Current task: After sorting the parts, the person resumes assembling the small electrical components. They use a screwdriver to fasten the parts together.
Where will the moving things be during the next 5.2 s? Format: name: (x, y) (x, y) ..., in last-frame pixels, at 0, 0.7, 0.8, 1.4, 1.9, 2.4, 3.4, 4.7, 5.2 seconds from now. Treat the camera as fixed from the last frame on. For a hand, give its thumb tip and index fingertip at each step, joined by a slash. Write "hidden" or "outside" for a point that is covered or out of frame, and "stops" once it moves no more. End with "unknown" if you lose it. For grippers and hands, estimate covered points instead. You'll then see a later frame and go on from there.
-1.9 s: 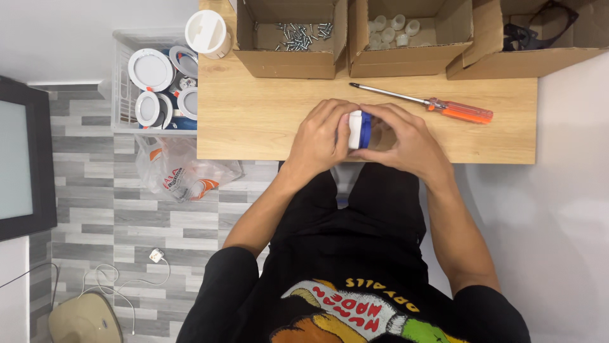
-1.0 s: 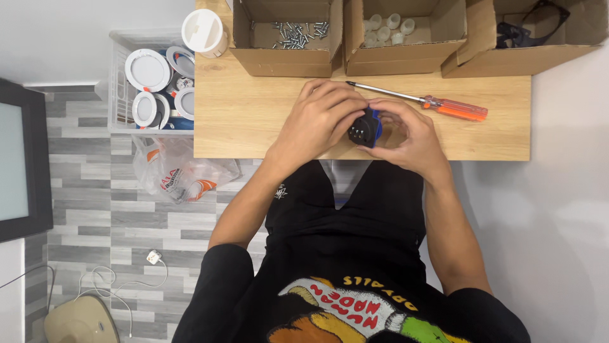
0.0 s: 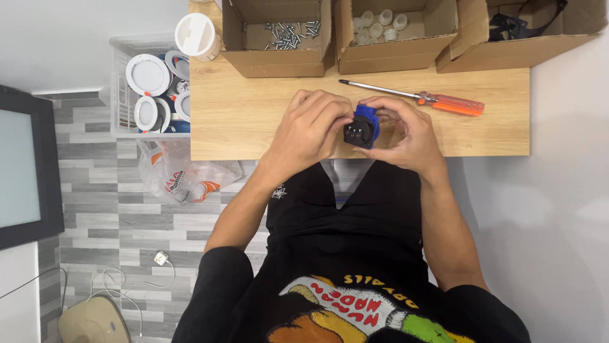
blue and black lidded socket: (363, 128) (362, 126) (364, 129) (366, 136) (387, 129) (378, 122) (364, 113) stops
black square gasket: (361, 131) (423, 76) (458, 60) (584, 71) (584, 71) (558, 72) hidden hidden hidden
orange-handled screwdriver: (421, 97) (421, 97) (421, 97) (421, 97) (421, 97) (421, 97) (421, 97) (422, 168) (415, 166)
left hand: (349, 114)/(351, 117) (386, 78)/(387, 77) (427, 57)/(426, 60) (481, 76)/(488, 46) (415, 146)/(402, 93) (400, 135)/(385, 103) (355, 129)/(378, 94) (378, 118)/(376, 88) (378, 120)/(378, 89)
right hand: (355, 151)/(371, 105) (355, 142)/(368, 100) (355, 141)/(371, 109) (360, 141)/(375, 106) (368, 143)/(395, 103) (495, 92)/(510, 80) (489, 56)/(505, 56) (429, 185)/(426, 161) (420, 182)/(417, 161)

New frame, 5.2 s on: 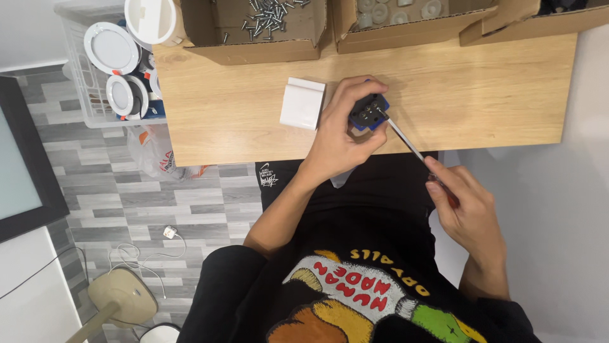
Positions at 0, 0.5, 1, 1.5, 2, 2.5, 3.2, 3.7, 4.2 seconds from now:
orange-handled screwdriver: (424, 161) (418, 172) (415, 174) (414, 171) (415, 168) (412, 171) (413, 170) (408, 177) (407, 182)
right hand: (431, 184)/(428, 160) (425, 195)/(420, 166) (423, 198)/(414, 170) (417, 191)/(416, 167) (418, 189)/(416, 164) (415, 192)/(413, 166) (418, 190)/(416, 169) (419, 196)/(411, 171) (416, 201)/(405, 175)

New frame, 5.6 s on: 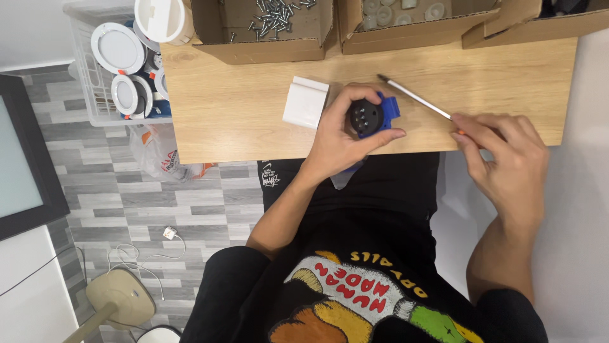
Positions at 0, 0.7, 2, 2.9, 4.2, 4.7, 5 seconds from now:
blue and black lidded socket: (371, 115) (368, 112) (359, 116) (362, 108) (342, 119) (362, 120) (358, 118)
orange-handled screwdriver: (447, 116) (408, 99) (434, 105) stops
left hand: (401, 135)/(378, 104) (352, 100)/(380, 84) (325, 90)/(383, 101) (324, 89)/(373, 83) (318, 83)/(363, 84) (344, 89)/(385, 100) (338, 87)/(384, 95)
right hand: (459, 126)/(455, 119) (415, 114)/(418, 93) (393, 68)/(390, 91) (374, 126)/(367, 89) (327, 148)/(339, 98) (403, 124)/(374, 92) (395, 123)/(373, 88)

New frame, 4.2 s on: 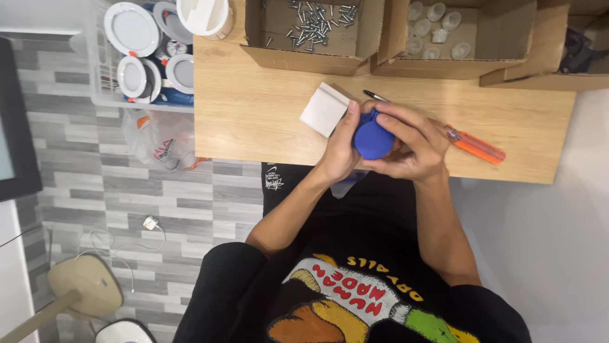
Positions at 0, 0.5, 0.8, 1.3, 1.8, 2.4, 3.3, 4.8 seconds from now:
blue and black lidded socket: (373, 135) (391, 139) (388, 137) (381, 132) (381, 132) (378, 131) (391, 127) (390, 129)
left hand: (354, 99)/(395, 106) (376, 108)/(411, 123) (372, 106)/(411, 118) (361, 101)/(396, 109) (363, 102)/(395, 106) (359, 103)/(389, 100) (398, 147)/(398, 101) (400, 152)/(383, 107)
right hand: (358, 161)/(376, 116) (437, 149)/(406, 115) (428, 147)/(406, 111) (382, 163)/(388, 110) (377, 159)/(387, 111) (366, 157)/(386, 111) (398, 147)/(404, 106) (403, 139)/(405, 106)

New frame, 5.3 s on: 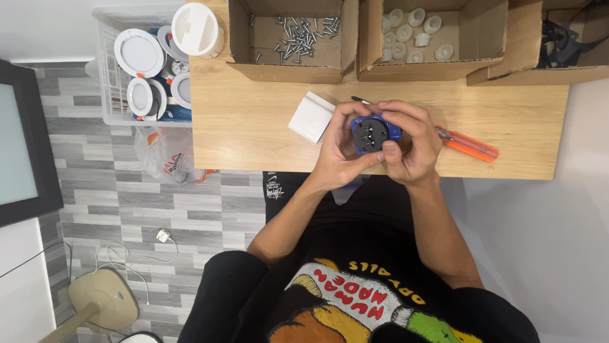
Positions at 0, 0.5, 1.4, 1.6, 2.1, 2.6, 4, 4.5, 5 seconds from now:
white plastic socket housing: (311, 117) (311, 117) (311, 117) (311, 117) (311, 117) (311, 117) (311, 117) (314, 119) (354, 120)
blue and black lidded socket: (373, 133) (374, 134) (379, 129) (381, 123) (384, 121) (380, 124) hidden hidden hidden
left hand: (385, 156)/(367, 113) (386, 156)/(367, 113) (388, 150)/(373, 103) (389, 145)/(372, 99) (377, 144)/(371, 97) (369, 138)/(368, 98) outside (329, 147)/(311, 90) (367, 147)/(347, 115)
right hand: (384, 142)/(383, 112) (385, 141)/(384, 112) (379, 136)/(393, 105) (386, 133)/(396, 108) (394, 134)/(404, 113) (379, 145)/(408, 114) (362, 145)/(372, 118) (354, 143)/(359, 121) (355, 143)/(377, 95)

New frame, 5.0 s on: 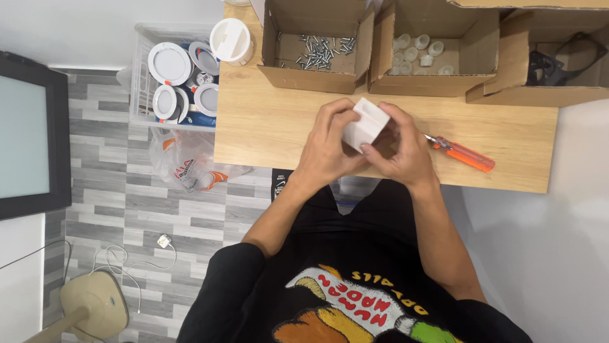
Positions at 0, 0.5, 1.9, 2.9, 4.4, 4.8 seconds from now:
white plastic socket housing: (364, 125) (371, 133) (371, 131) (377, 132) (374, 131) (372, 128)
left hand: (374, 149)/(358, 117) (366, 164)/(366, 105) (363, 147)/(363, 105) (369, 154)/(363, 107) (365, 145)/(367, 111) (363, 148)/(364, 110)
right hand: (364, 145)/(386, 103) (372, 149)/(378, 124) (377, 151)/(394, 102) (384, 148)/(392, 108) (382, 153)/(387, 105) (363, 150)/(390, 102)

